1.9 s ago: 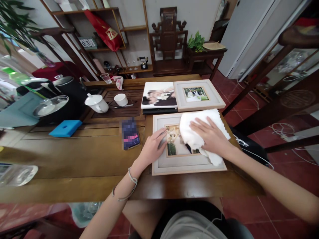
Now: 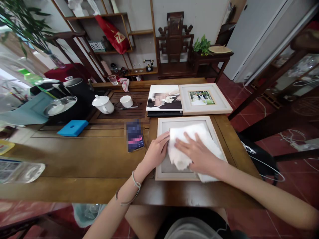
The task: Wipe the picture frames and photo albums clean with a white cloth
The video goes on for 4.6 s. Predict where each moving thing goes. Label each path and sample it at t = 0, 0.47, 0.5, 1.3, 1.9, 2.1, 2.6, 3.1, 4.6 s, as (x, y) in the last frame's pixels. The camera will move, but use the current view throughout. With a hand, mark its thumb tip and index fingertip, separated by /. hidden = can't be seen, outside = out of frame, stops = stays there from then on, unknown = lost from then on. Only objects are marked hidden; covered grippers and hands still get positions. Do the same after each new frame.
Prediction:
white cloth: (193, 150) (204, 166) (204, 159) (198, 135) (200, 155) (203, 128) (199, 184) (205, 131) (209, 126)
left hand: (167, 143)/(175, 137) (173, 148)/(177, 144) (173, 148)/(177, 145) (173, 148)/(177, 146) (172, 148)/(177, 143) (173, 148)/(176, 143) (171, 147)/(176, 142) stops
right hand: (192, 163)/(175, 146) (213, 176)/(186, 159) (211, 169)/(187, 152) (198, 142)/(180, 132) (202, 163)/(184, 149) (200, 137)/(189, 123) (211, 196)/(178, 181) (202, 140)/(190, 129) (212, 134)/(196, 122)

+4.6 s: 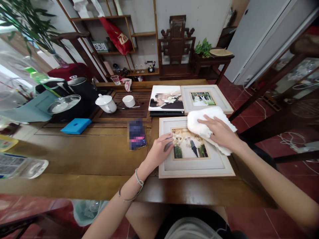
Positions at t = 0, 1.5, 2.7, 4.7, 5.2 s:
white cloth: (210, 126) (223, 143) (186, 141) (255, 181) (255, 181)
picture frame with golden-toned wedding photo: (190, 143) (190, 143) (190, 143) (255, 127) (245, 119)
picture frame with green garden wedding photo: (202, 99) (202, 99) (202, 99) (204, 97) (212, 92)
left hand: (173, 144)/(177, 142) (172, 143)/(176, 140) (162, 138)/(167, 135) (199, 109)/(200, 112) (210, 101)/(205, 97)
right hand: (214, 134)/(198, 122) (226, 152)/(204, 140) (190, 154)/(170, 144) (288, 154)/(287, 148) unknown

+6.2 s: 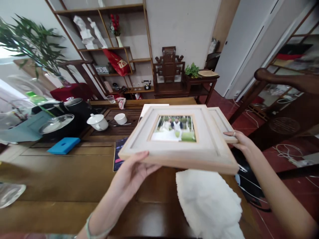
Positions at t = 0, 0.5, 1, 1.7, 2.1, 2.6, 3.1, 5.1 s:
white cloth: (209, 204) (209, 204) (209, 204) outside outside (185, 200) (186, 222) (194, 138)
picture frame with golden-toned wedding photo: (212, 125) (193, 117) (191, 118) stops
picture frame with green garden wedding photo: (173, 129) (170, 167) (168, 168) (169, 163) (167, 169) (160, 181) stops
left hand: (149, 152)/(148, 140) (145, 200)/(142, 184) (150, 200)/(146, 183) (151, 190)/(148, 174) (155, 203)/(152, 197) (174, 236)/(163, 194) (175, 172)/(168, 193) (205, 167)/(185, 154)
right hand: (222, 134)/(224, 131) (212, 117)/(212, 117) unknown

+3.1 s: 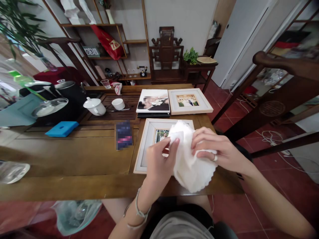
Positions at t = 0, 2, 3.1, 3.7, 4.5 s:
white cloth: (192, 157) (199, 101) hidden (172, 158) (166, 142)
left hand: (177, 140)/(171, 156) (203, 137)/(186, 128) unknown

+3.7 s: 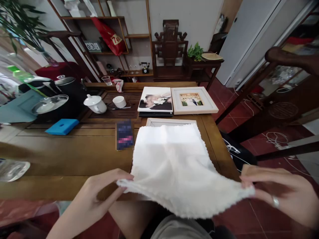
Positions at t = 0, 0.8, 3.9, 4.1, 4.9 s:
white cloth: (177, 169) (169, 148) (203, 91) (185, 146) (177, 147)
left hand: (125, 185)/(133, 182) (135, 155)/(136, 153) (73, 54)/(76, 57) (124, 89)/(121, 90) (128, 155)/(134, 153)
right hand: (240, 185)/(239, 177) (190, 127)/(190, 126) unknown

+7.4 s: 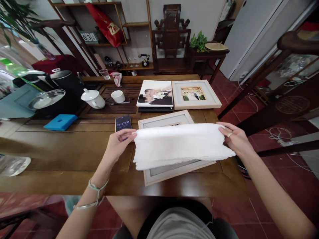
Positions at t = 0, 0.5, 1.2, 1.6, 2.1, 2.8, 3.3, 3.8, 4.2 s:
white cloth: (180, 145) (180, 145) (181, 146) (181, 144) (181, 147) (185, 152) (186, 152) (190, 149) (190, 153)
left hand: (138, 134)/(135, 132) (142, 142)/(135, 134) (136, 151)/(132, 148) (142, 161)/(134, 148) (135, 158)/(131, 150) (174, 139)/(172, 133) (179, 141)/(173, 139) (171, 123)/(171, 111) (173, 131)/(183, 140)
right hand: (219, 128)/(217, 124) (215, 146)/(217, 121) (226, 147)/(226, 134) (222, 160)/(225, 140) (229, 162)/(226, 152) (202, 140)/(203, 138) (206, 144)/(205, 140) (184, 145)/(183, 141) (194, 131)/(190, 125)

